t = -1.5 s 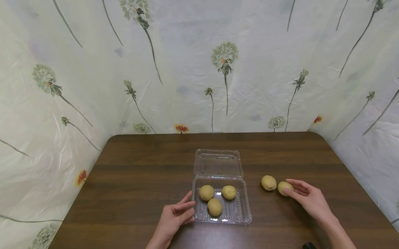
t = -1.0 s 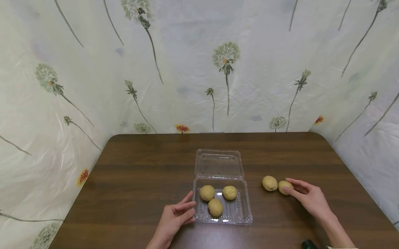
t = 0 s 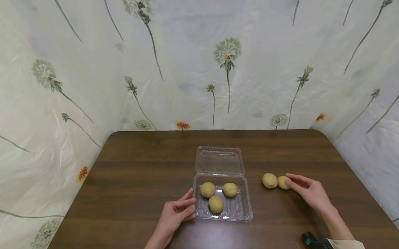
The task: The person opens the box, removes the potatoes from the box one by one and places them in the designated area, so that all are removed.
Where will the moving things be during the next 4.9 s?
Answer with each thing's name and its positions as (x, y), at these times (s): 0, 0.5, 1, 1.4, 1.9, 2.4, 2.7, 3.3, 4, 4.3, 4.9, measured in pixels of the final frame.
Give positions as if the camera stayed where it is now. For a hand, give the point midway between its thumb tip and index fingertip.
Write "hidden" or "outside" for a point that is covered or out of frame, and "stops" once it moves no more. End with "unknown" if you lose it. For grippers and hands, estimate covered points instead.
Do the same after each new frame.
right hand: (291, 174) (291, 174) (290, 175) (291, 175) (295, 177) (302, 186) (301, 189) (295, 194) (280, 196) (272, 198) (260, 199)

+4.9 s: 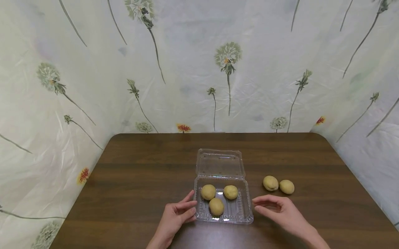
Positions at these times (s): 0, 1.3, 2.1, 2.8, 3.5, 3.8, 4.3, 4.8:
right hand: (261, 201) (237, 202) (225, 200) (222, 200) (223, 204) (222, 206) (223, 204) (225, 201)

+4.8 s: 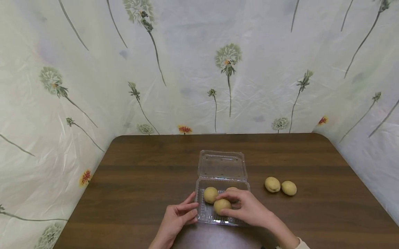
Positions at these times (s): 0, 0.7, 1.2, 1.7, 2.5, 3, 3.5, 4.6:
small yellow potato: (223, 207) (228, 204) (233, 206) (239, 205) (246, 202) (252, 202) (256, 202) (267, 205)
right hand: (226, 203) (235, 197) (240, 199) (245, 197) (252, 195) (258, 194) (262, 194) (272, 197)

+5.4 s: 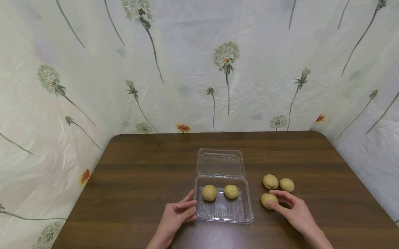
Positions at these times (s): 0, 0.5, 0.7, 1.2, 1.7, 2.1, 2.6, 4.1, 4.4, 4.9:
right hand: (274, 193) (276, 190) (277, 189) (278, 187) (279, 188) (284, 192) (282, 202) (259, 205) (257, 203) (250, 200)

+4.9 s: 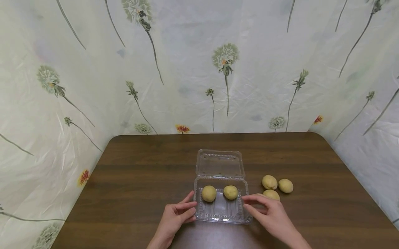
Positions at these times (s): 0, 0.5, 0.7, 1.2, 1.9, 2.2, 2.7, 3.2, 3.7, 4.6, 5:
right hand: (249, 200) (244, 198) (241, 196) (236, 194) (235, 191) (235, 190) (232, 190) (230, 193) (229, 191) (234, 194) (237, 194)

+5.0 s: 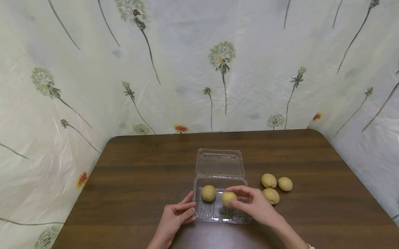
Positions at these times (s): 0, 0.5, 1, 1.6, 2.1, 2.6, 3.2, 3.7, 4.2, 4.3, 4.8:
small yellow potato: (229, 199) (234, 201) (240, 203) (248, 205) (255, 207) (261, 209) (268, 208) (275, 205) (282, 202) (283, 201) (286, 200)
right hand: (235, 193) (240, 195) (246, 197) (254, 200) (262, 201) (267, 203) (275, 201) (280, 198) (288, 193) (289, 193) (291, 192)

